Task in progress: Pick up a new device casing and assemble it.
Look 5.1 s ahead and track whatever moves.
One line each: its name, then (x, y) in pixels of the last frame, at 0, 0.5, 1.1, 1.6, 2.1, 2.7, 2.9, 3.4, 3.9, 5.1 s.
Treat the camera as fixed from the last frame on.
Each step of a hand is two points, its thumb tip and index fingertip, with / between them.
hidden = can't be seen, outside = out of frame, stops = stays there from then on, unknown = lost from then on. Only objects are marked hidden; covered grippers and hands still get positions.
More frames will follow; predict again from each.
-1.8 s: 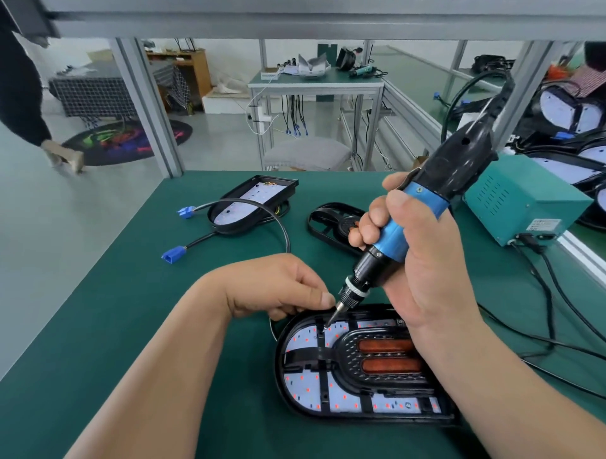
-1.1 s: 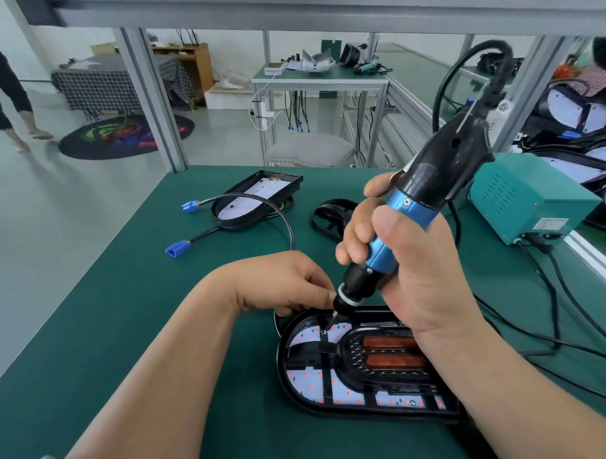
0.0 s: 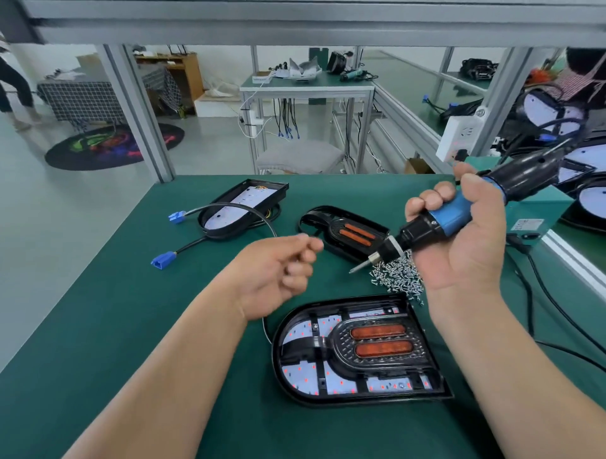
blue and black electric screwdriver: (456, 213) (446, 219) (458, 213) (453, 211) (444, 217) (451, 215) (449, 215) (446, 217) (446, 217) (436, 210)
left hand: (313, 247)/(320, 251) (317, 247)/(319, 249) (338, 272)/(343, 265) (336, 274)/(341, 267) (328, 262)/(330, 254) (318, 256)/(327, 257) (331, 265)/(333, 256) (333, 268)/(339, 258) (333, 268)/(339, 258) (326, 259)/(328, 249)
right hand: (453, 180)/(453, 171) (441, 185)/(439, 179) (460, 175)/(460, 177) (457, 172)/(453, 177) (465, 178)/(443, 193) (483, 178)/(455, 192) (476, 176)/(452, 191) (466, 177)/(449, 190) (466, 178)/(449, 189) (437, 181)/(436, 186)

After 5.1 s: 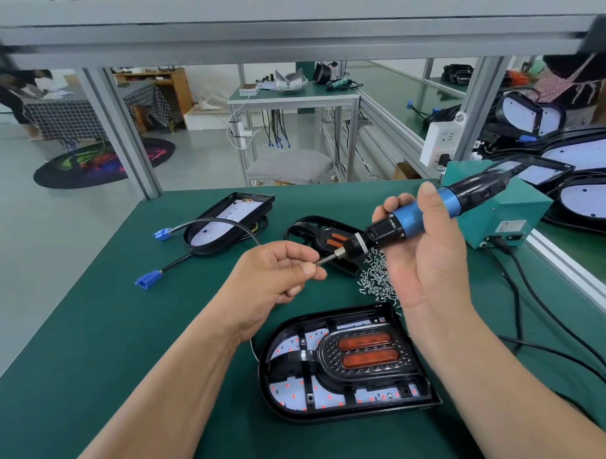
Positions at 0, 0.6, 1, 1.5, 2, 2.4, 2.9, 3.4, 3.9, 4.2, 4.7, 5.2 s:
blue and black electric screwdriver: (417, 218) (417, 224) (417, 220) (419, 226) (466, 225) (503, 242) (503, 246) (495, 250) (505, 265) (506, 267) (502, 248) (480, 245)
left hand: (311, 271)/(313, 261) (314, 271)/(316, 261) (315, 269)/(316, 277) (327, 271)/(328, 268) (330, 293)/(316, 314) (336, 310)/(317, 321) (333, 304)/(317, 316) (335, 306)/(318, 317) (343, 303)/(320, 313) (344, 301)/(317, 313) (339, 285)/(313, 311) (298, 265)/(304, 265)
right hand: (416, 189)/(415, 194) (421, 195)/(416, 204) (420, 193)/(419, 198) (428, 196)/(419, 204) (471, 190)/(456, 201) (502, 211)/(473, 212) (492, 218)/(465, 212) (482, 223)/(459, 214) (487, 251)/(441, 233) (481, 262)/(448, 249) (499, 214)/(475, 210) (478, 212)/(467, 217)

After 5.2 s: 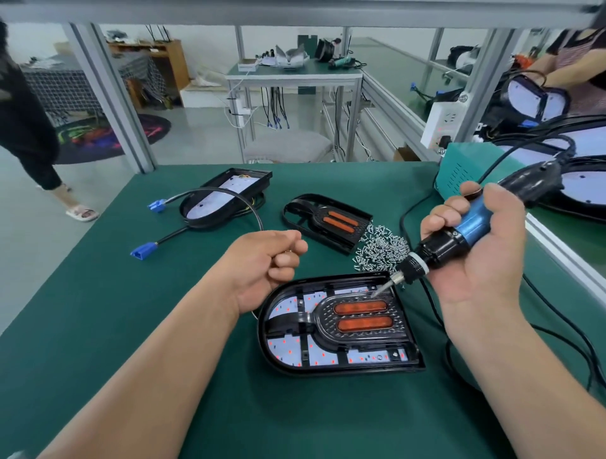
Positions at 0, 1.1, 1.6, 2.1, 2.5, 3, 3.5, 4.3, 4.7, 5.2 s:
blue and black electric screwdriver: (475, 221) (422, 200) (418, 198) (424, 197) (423, 198) (418, 199) (425, 193) (418, 200) (425, 206) (436, 202)
left hand: (294, 239)/(301, 239) (316, 256)/(321, 246) (317, 257)/(322, 247) (317, 255)/(323, 245) (318, 257)/(323, 245) (316, 256)/(318, 246) (315, 252)/(319, 242) (313, 242)/(311, 246) (322, 245)/(323, 241) (308, 260)/(309, 273)
right hand: (476, 188)/(464, 193) (428, 165)/(422, 175) (425, 161)/(419, 173) (433, 163)/(425, 172) (431, 163)/(424, 173) (428, 164)/(418, 174) (435, 161)/(425, 162) (432, 167)/(420, 176) (443, 173)/(426, 184) (439, 169)/(432, 176)

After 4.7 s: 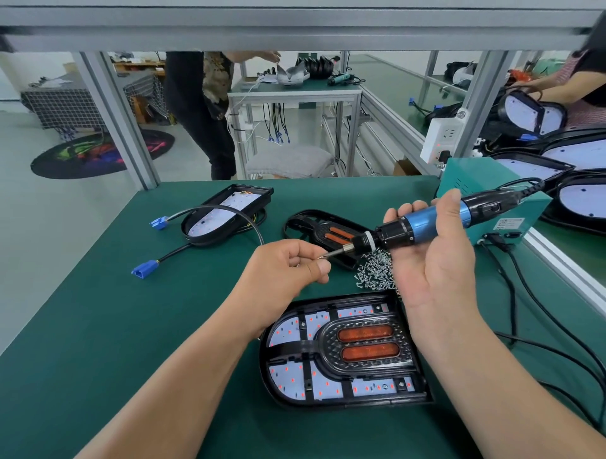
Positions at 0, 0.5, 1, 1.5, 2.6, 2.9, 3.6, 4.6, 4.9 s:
blue and black electric screwdriver: (426, 223) (436, 222) (398, 244) (368, 261) (352, 279) (358, 267) (470, 221) (461, 262) (464, 261)
left hand: (324, 263)/(325, 259) (309, 279)/(311, 292) (319, 305)/(312, 311) (320, 304)/(311, 313) (316, 308)/(306, 315) (321, 305)/(305, 315) (322, 307)/(311, 315) (267, 245)/(248, 261) (259, 261)/(252, 266)
right hand: (443, 191)/(426, 201) (439, 188)/(433, 195) (387, 213)/(377, 207) (354, 236)/(342, 223) (334, 267)/(327, 255) (340, 249)/(322, 230) (453, 192)/(448, 206) (432, 255)/(459, 240) (390, 267)/(388, 257)

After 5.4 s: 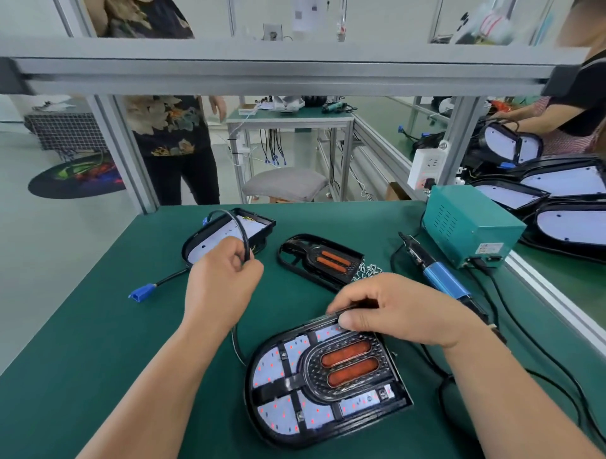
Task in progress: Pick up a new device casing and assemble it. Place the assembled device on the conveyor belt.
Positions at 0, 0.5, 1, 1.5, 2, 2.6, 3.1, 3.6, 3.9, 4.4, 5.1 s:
assembled LED lamp with orange reflectors: (326, 377) (305, 365) (308, 364) (327, 313) (295, 263) (332, 234) (587, 228) outside outside outside outside
left hand: (249, 267)/(240, 270) (309, 292)/(271, 311) (303, 321)/(269, 320) (302, 279)/(289, 293) (264, 249)/(270, 269) (261, 250)/(289, 269) (277, 259)/(293, 280) stops
right hand: (339, 318)/(329, 315) (322, 300)/(319, 294) (349, 250)/(332, 218) (354, 225)/(357, 222) (337, 244)/(312, 238) (375, 262)/(358, 227) outside outside outside outside outside

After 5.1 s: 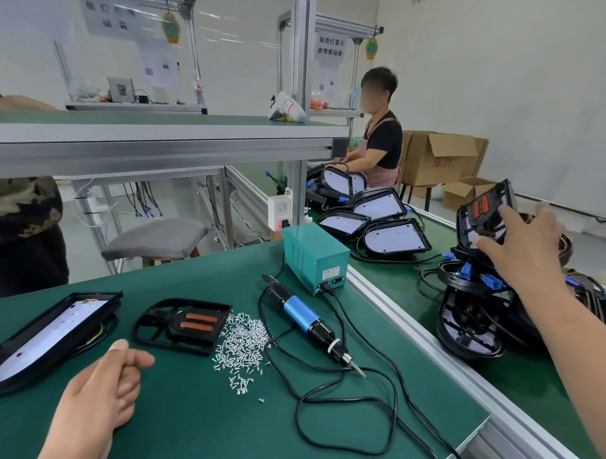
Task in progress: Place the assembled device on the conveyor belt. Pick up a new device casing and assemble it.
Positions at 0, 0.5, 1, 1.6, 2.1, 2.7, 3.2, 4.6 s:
assembled LED lamp with orange reflectors: (486, 218) (464, 234) (391, 263) stops
black casing with white board and cable: (55, 335) (55, 335) (55, 335) (55, 335) (55, 335) (53, 335) (58, 396) outside
black cover frame with orange reflectors: (184, 325) (184, 325) (184, 325) (184, 325) (184, 325) (184, 325) (184, 325) (121, 438)
left hand: (121, 344)/(147, 360) (118, 342)/(146, 359) (118, 343)/(148, 360) (127, 345)/(147, 365) (110, 346)/(127, 362) (41, 370)/(54, 370) outside (99, 373)/(90, 418)
right hand: (473, 239)/(501, 213) (460, 236)/(482, 213) (457, 251)/(477, 230) (396, 287)/(396, 291) (188, 355)/(192, 358) (111, 318)/(102, 299) (101, 399)/(101, 390) outside/(125, 414)

